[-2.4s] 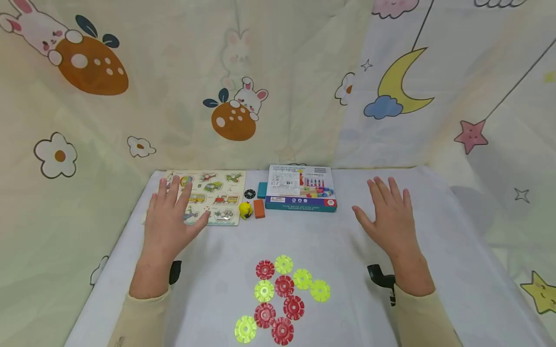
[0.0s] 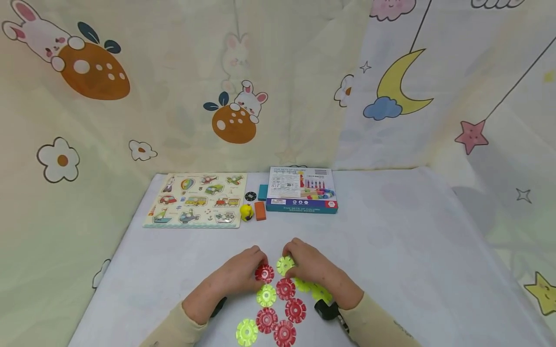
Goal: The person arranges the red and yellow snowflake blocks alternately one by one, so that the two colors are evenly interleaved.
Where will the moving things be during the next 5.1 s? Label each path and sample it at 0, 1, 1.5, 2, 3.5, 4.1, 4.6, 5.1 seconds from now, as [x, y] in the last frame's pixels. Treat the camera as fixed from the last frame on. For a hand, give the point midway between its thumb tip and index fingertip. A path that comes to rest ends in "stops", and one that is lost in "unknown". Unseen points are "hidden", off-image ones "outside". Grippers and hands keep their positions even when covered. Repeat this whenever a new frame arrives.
red snowflake block: [265, 274] [261, 275] [248, 257] [211, 243] [202, 245] stops
yellow snowflake block: [286, 265] [285, 265] [285, 264] [286, 264] [275, 248] [233, 235] [218, 240] [219, 245]
left hand: [267, 278] [270, 279] [254, 261] [215, 245] [204, 248] stops
right hand: [285, 268] [285, 267] [285, 267] [286, 267] [273, 254] [233, 240] [217, 244] [222, 249]

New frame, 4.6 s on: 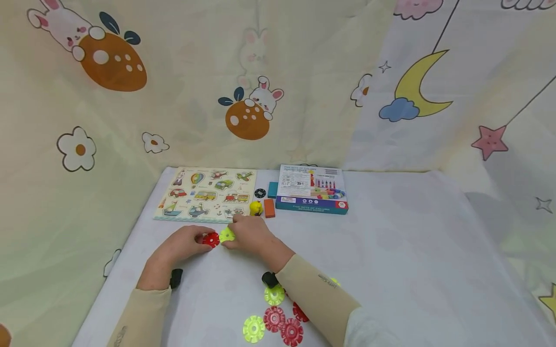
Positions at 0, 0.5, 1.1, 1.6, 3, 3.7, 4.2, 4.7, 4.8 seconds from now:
red snowflake block: hidden hidden hidden hidden [294, 286] [295, 286] [282, 250] [256, 236] [254, 236]
left hand: [213, 242] [213, 243] [215, 241] [230, 242] stops
right hand: [227, 240] [231, 245] [230, 243] [236, 244] [294, 290] [293, 290] [280, 252] [254, 237] [252, 237]

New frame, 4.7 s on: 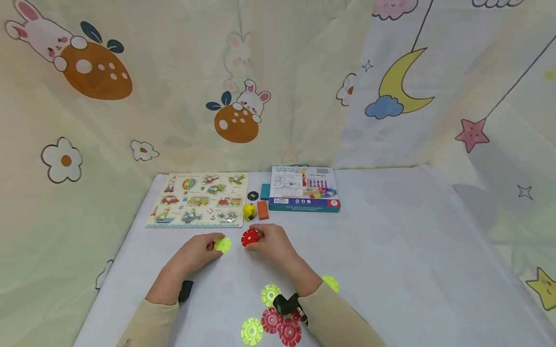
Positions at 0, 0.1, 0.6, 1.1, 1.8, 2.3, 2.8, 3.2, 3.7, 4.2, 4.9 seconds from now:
red snowflake block: [250, 238] [248, 238] [242, 242] stops
yellow snowflake block: [271, 295] [271, 295] [271, 295] [271, 295] [271, 295] [271, 295] [271, 295] [271, 297] [267, 262] [258, 241] [257, 244]
left hand: [225, 247] [225, 247] [225, 247] [227, 246] [242, 248] stops
right hand: [248, 239] [246, 239] [243, 244] [245, 245] [246, 248] [263, 269] [270, 298] [269, 299] [265, 263] [255, 242] [260, 245]

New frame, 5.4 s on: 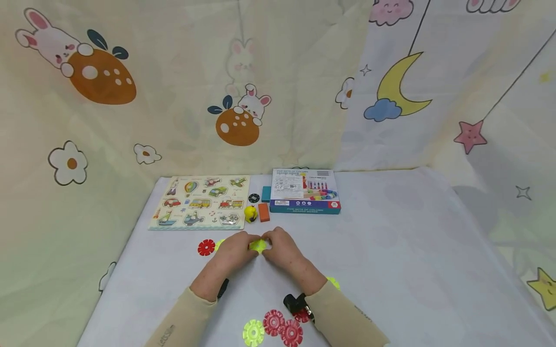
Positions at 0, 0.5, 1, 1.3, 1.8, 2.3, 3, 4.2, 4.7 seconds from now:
red snowflake block: [301, 311] [301, 311] [301, 311] [300, 308] [299, 306] [289, 260] [274, 245] stops
left hand: [261, 247] [261, 248] [261, 248] [261, 248] [260, 249] [261, 249] [261, 249] [278, 249] [278, 249]
right hand: [264, 247] [278, 263] [299, 310] [301, 314] [302, 311] [290, 261] [278, 247] [292, 254] [310, 283]

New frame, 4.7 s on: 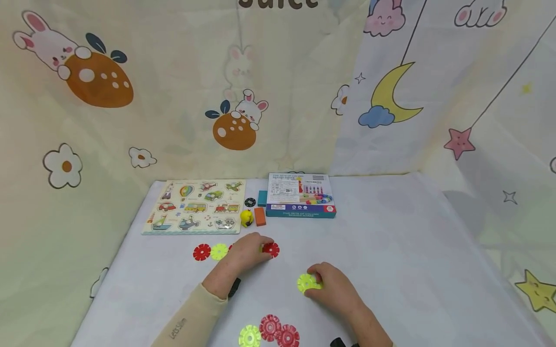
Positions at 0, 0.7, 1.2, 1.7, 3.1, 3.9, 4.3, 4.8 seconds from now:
yellow snowflake block: [307, 283] [304, 274] [296, 244] [289, 248] stops
red snowflake block: [288, 336] [288, 336] [288, 336] [288, 336] [288, 336] [287, 336] [291, 332] [308, 268]
left hand: [274, 252] [274, 252] [275, 252] [275, 252] [288, 251] stops
right hand: [307, 286] [301, 272] [294, 245] [290, 249] [292, 276] [287, 343] [288, 334] [305, 270]

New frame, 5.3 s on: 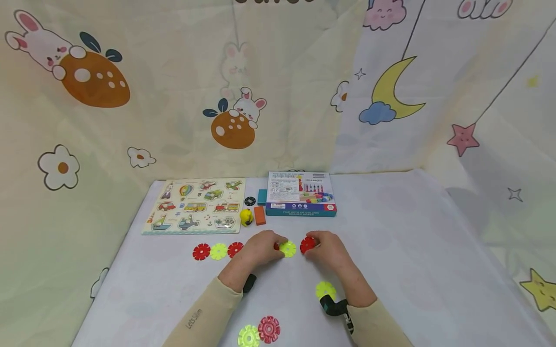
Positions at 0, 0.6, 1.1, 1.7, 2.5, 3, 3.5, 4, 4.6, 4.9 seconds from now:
yellow snowflake block: [326, 291] [326, 291] [326, 291] [326, 291] [322, 292] [324, 268] [323, 247] stops
left hand: [288, 251] [288, 250] [305, 252] [305, 252] [305, 252] [304, 252] [304, 252] [306, 251] [325, 253] [325, 252]
right hand: [308, 247] [311, 252] [313, 253] [318, 279] [320, 297] [321, 267] [321, 248] [329, 253] [331, 255] [322, 274]

